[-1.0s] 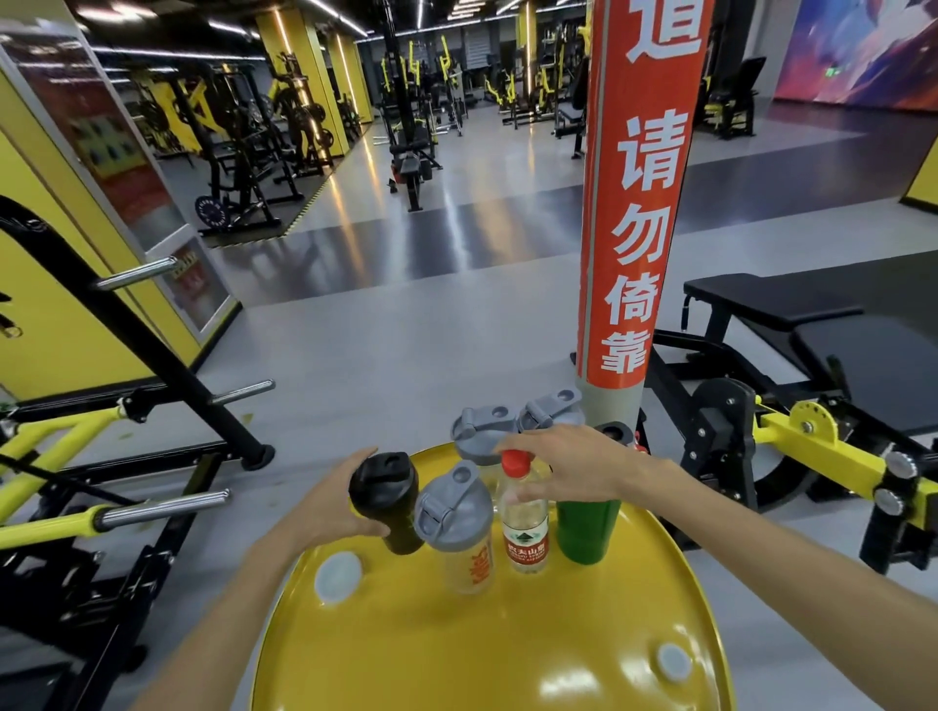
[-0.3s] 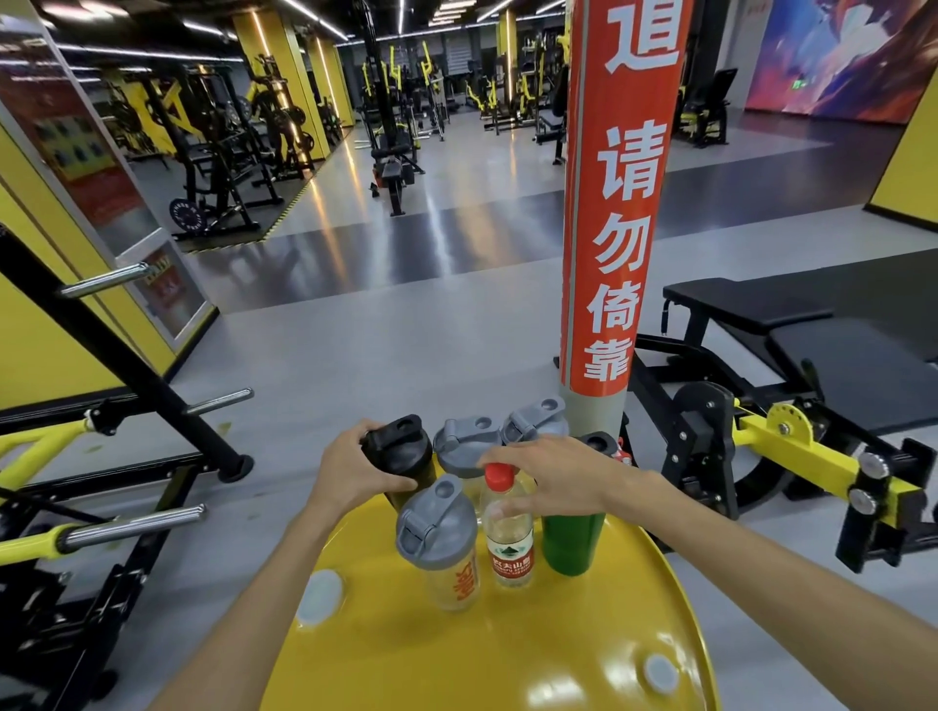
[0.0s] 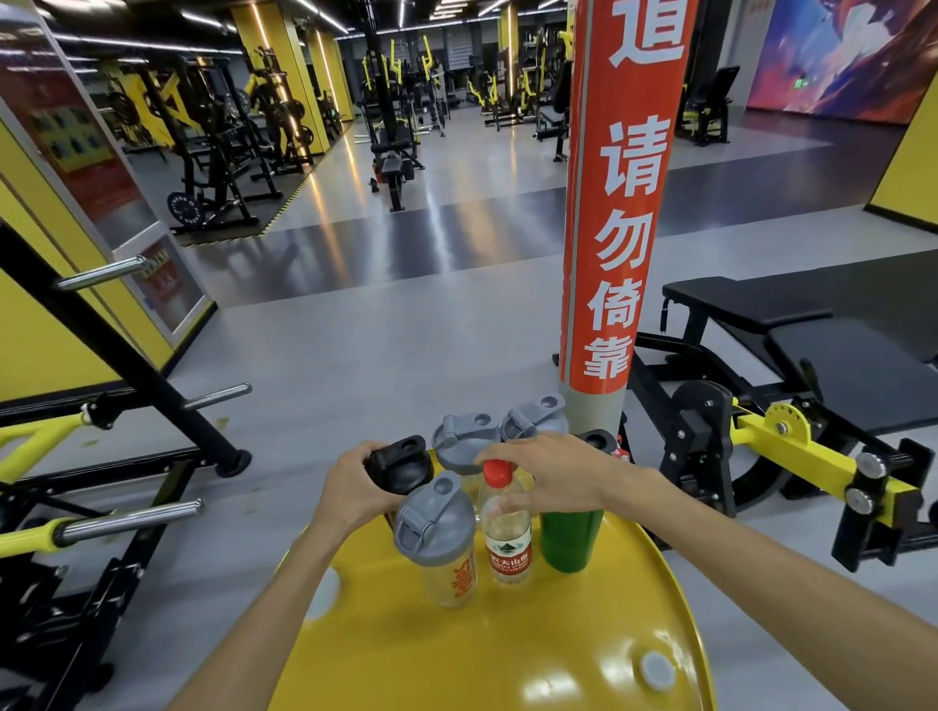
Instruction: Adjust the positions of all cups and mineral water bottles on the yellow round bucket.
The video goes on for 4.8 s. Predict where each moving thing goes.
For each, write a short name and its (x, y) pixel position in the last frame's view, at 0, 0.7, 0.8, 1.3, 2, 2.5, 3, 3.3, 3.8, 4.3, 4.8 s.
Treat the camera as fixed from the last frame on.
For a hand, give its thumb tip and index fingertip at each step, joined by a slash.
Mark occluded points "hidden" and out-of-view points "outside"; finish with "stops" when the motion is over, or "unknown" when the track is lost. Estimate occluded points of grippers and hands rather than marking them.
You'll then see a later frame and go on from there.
left hand: (418, 498)/(397, 457) (362, 490)/(365, 472) (370, 483)/(375, 480) (479, 568)/(436, 487) (453, 575)/(430, 493) (456, 577)/(430, 491) (462, 537)/(420, 466) (444, 470)/(420, 448) (444, 476)/(428, 446) (443, 478)/(432, 453) (445, 477)/(434, 454)
right hand: (484, 505)/(479, 462) (488, 508)/(478, 460) (489, 507)/(481, 459) (509, 505)/(493, 449) (566, 522)/(522, 445) (581, 515)/(529, 442) (534, 514)/(494, 434) (494, 527)/(458, 466) (509, 519)/(472, 484) (531, 490)/(498, 434) (549, 504)/(525, 450)

